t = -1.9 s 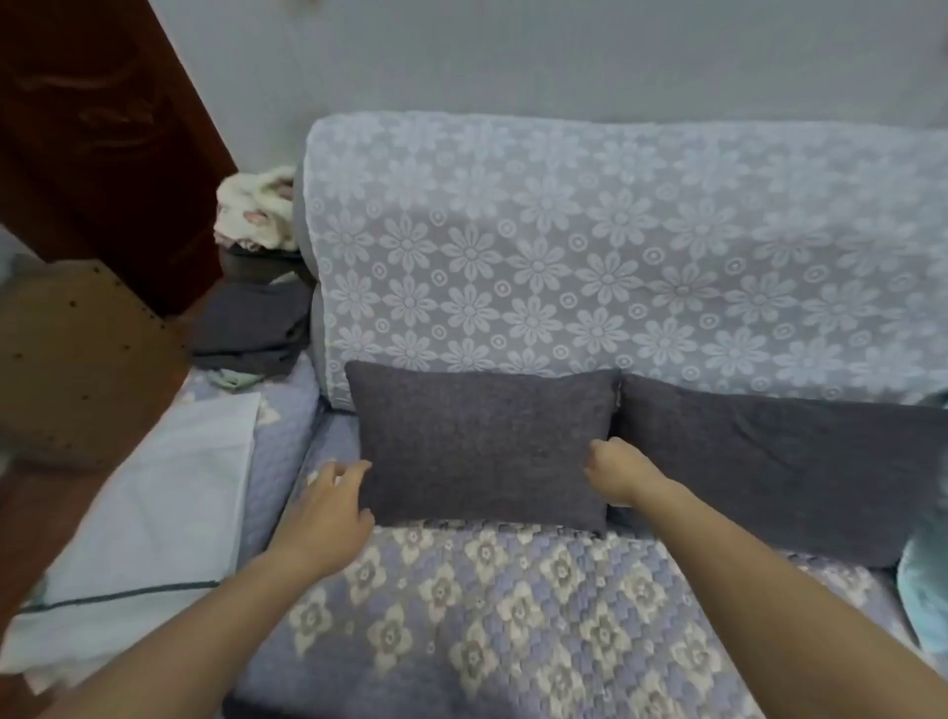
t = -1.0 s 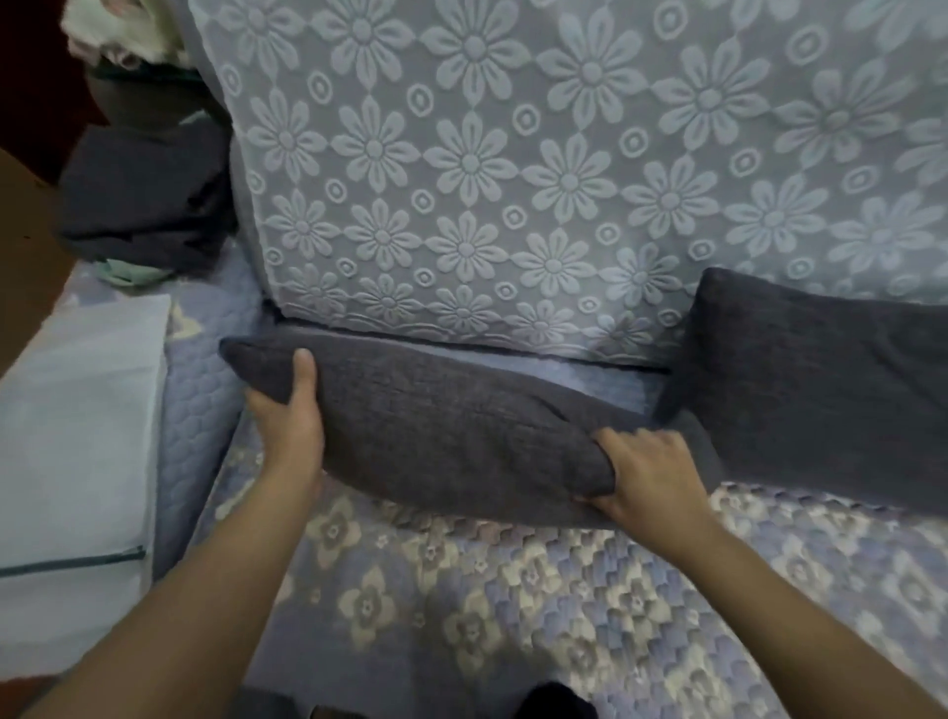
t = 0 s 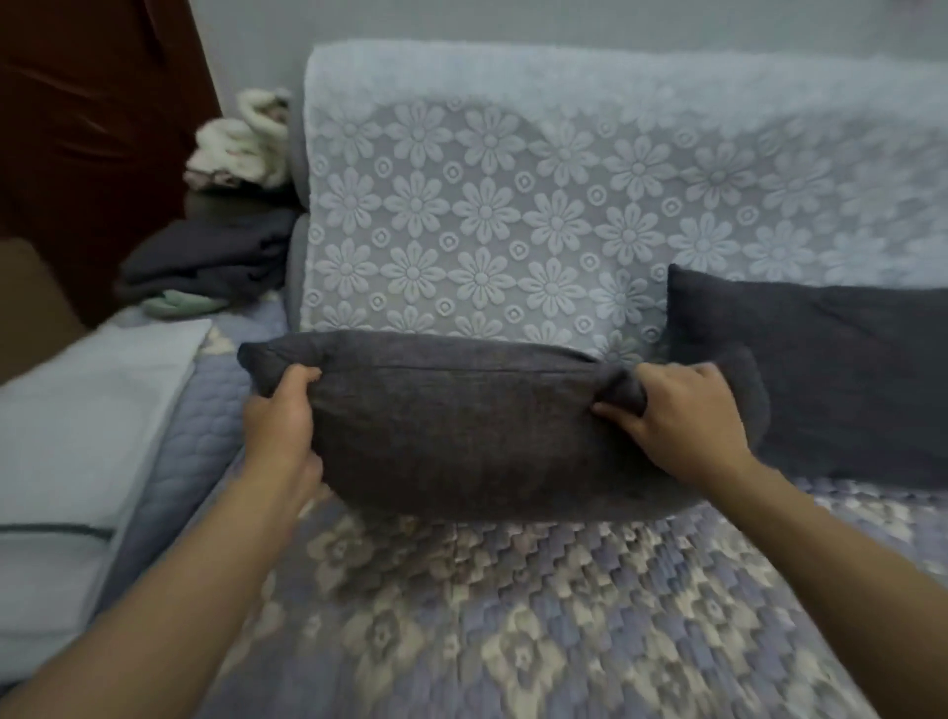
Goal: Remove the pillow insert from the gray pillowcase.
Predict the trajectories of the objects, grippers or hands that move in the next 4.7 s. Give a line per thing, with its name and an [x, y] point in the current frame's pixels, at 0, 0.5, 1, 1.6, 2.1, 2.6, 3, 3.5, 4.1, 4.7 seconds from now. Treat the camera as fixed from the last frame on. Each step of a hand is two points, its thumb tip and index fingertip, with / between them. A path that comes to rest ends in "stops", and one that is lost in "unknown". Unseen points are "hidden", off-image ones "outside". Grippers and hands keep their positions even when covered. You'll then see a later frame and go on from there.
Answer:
gray pillowcase: [481, 427] [492, 532] [493, 505] [494, 437] [501, 449] [580, 482] [545, 447] [536, 449] [588, 489] [541, 522]
left hand: [317, 370]/[311, 362] [268, 625]/[270, 594] [318, 427]/[303, 437] [301, 484]/[302, 458] [323, 428]/[236, 354] [571, 355]/[579, 326] [763, 413]/[755, 398] [764, 403]/[754, 425] [592, 376]/[587, 388] [524, 387]/[524, 416]
right hand: [593, 398]/[643, 404] [614, 603]/[655, 636] [647, 446]/[661, 478] [667, 497]/[650, 461] [733, 434]/[750, 389] [772, 396]/[768, 397] [812, 392]/[764, 414] [794, 396]/[765, 417] [852, 393]/[825, 412] [559, 416]/[557, 421]

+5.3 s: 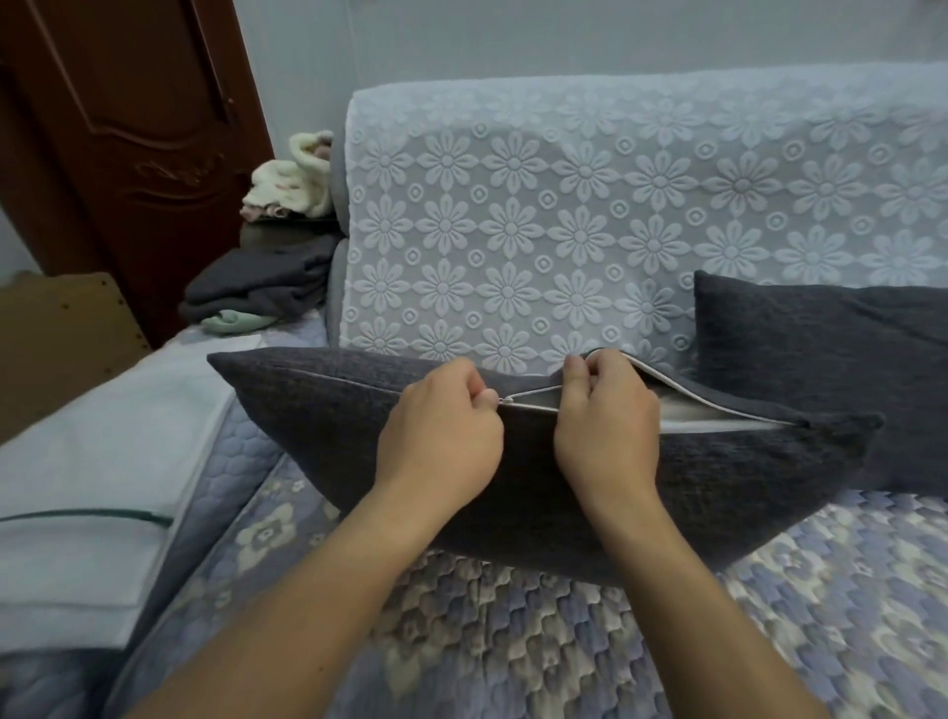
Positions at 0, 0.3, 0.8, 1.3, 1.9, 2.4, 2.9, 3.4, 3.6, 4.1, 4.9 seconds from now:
gray pillowcase: [530, 474] [519, 483] [568, 547] [492, 545] [502, 555] [504, 553] [509, 562] [498, 582] [501, 587] [458, 547] [505, 435]
white pillow insert with red piping: [696, 420] [698, 434] [604, 470] [614, 467] [634, 479] [634, 478] [632, 484] [629, 497] [632, 502] [617, 522] [527, 567]
left hand: [488, 384]/[478, 405] [425, 382]/[420, 406] [344, 381]/[340, 402] [469, 434]/[444, 419] [442, 442]/[431, 448] [448, 449]/[426, 431] [469, 446]/[425, 431] [425, 472]/[416, 491] [427, 475]/[413, 495] [352, 441]/[344, 465] [342, 494]/[339, 467]
right hand: [577, 350]/[576, 383] [549, 348]/[552, 400] [478, 365]/[470, 394] [485, 355]/[484, 407] [473, 377]/[474, 433] [475, 377]/[474, 431] [476, 379]/[472, 435] [458, 396]/[461, 453] [462, 400]/[465, 456] [487, 397]/[492, 445] [559, 409]/[554, 422]

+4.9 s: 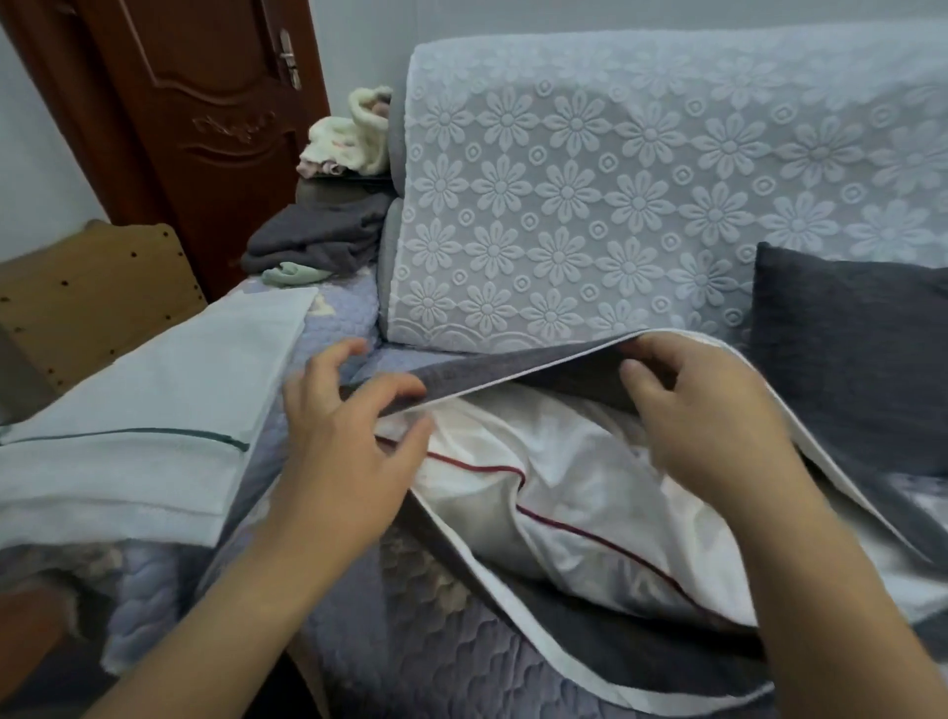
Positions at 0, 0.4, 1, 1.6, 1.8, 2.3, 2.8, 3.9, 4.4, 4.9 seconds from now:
gray pillowcase: [578, 378] [588, 534] [585, 407] [573, 429] [574, 425] [584, 418] [589, 445] [586, 368] [593, 397] [609, 405]
white pillow insert with red piping: [592, 497] [601, 447] [550, 491] [572, 502] [552, 498] [540, 515] [538, 567] [519, 444] [629, 537] [652, 546]
left hand: [424, 421]/[421, 398] [351, 347]/[376, 324] [434, 462]/[449, 453] [441, 493]/[463, 482] [450, 491]/[472, 498] [411, 458]/[419, 471] [472, 489]/[465, 440] [400, 438]/[401, 415] [518, 495]/[520, 491] [549, 475]/[542, 466]
right hand: [631, 358]/[624, 371] [797, 427]/[815, 444] [571, 482]/[579, 456] [482, 481]/[467, 491] [495, 480]/[470, 495] [556, 525]/[554, 526] [583, 559]/[604, 531] [571, 490]/[550, 445] [761, 582]/[738, 565] [623, 492]/[638, 485]

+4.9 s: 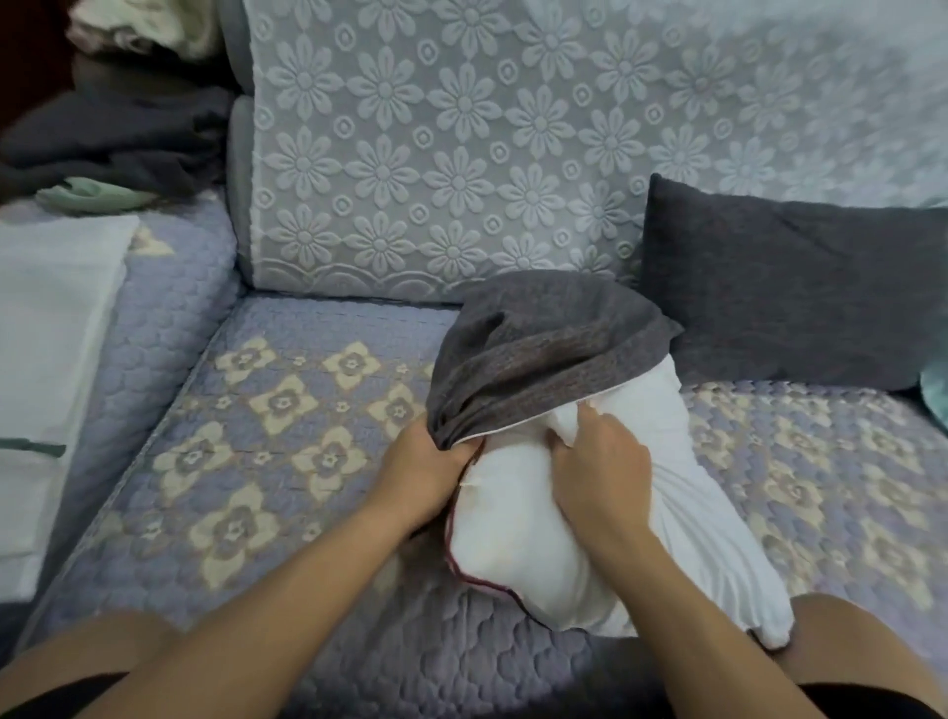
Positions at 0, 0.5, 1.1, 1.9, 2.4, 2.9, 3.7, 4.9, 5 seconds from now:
gray pillowcase: [545, 344] [368, 310] [396, 323] [302, 317] outside outside outside [609, 87] [600, 122]
white pillow insert with red piping: [600, 482] [532, 490] [506, 518] [527, 489] [440, 392] [453, 281] [408, 323] stops
left hand: [489, 426]/[476, 416] [314, 352]/[280, 320] [333, 356]/[301, 346] [167, 345]/[158, 335] outside outside outside outside outside
right hand: [562, 431]/[574, 423] [559, 483]/[557, 446] [517, 402]/[546, 414] [590, 417]/[588, 420] [641, 361]/[609, 375] [567, 255]/[563, 275] [535, 75]/[537, 84] outside outside

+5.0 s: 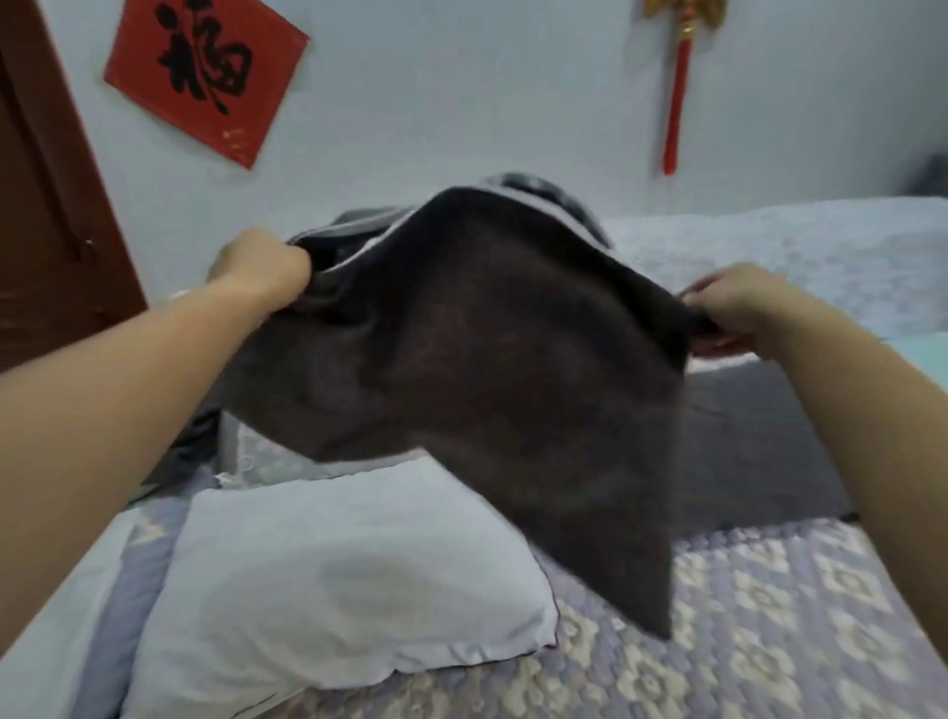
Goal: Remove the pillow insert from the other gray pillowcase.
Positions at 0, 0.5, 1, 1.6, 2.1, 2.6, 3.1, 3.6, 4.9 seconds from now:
gray pillowcase: [489, 371] [741, 477] outside outside stops
gray pillowcase: [748, 452] [748, 452] [748, 452] [748, 452] [764, 457] [801, 597] outside [830, 683] [733, 673]
left hand: [291, 264]/[281, 274] [847, 371]/[890, 355] [918, 482]/[894, 443] [676, 511]/[628, 488] [629, 474]/[587, 477] [540, 516]/[542, 526] [590, 583]/[531, 543] [554, 557]/[559, 559] [532, 641]/[546, 661]
right hand: [704, 308]/[684, 311] [818, 395]/[814, 338] outside outside [733, 609]/[770, 583] [792, 656]/[792, 650] [862, 627]/[848, 630] [833, 573]/[864, 551] [557, 670]/[582, 686]

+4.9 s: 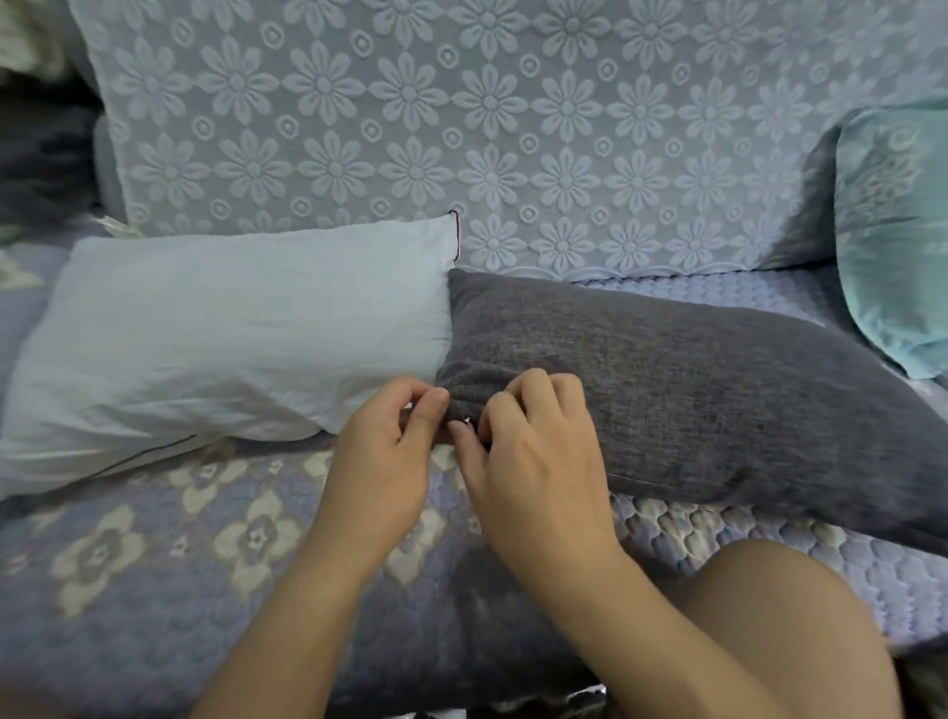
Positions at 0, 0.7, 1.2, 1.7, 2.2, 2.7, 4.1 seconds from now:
gray pillowcase: [689, 400] [673, 415] [657, 407] [846, 150] hidden hidden outside
white pillow insert with red piping: hidden hidden hidden [734, 157] [383, 188] [52, 217] [216, 276]
left hand: [437, 385]/[453, 406] [444, 398]/[462, 409] [409, 405]/[419, 405] [449, 14]/[465, 38] outside [279, 284]/[277, 274] [416, 360]/[434, 395]
right hand: [465, 416]/[495, 435] [472, 422]/[488, 437] [607, 457]/[605, 473] outside [526, 190]/[532, 202] [366, 210]/[371, 228] [576, 275]/[597, 202]

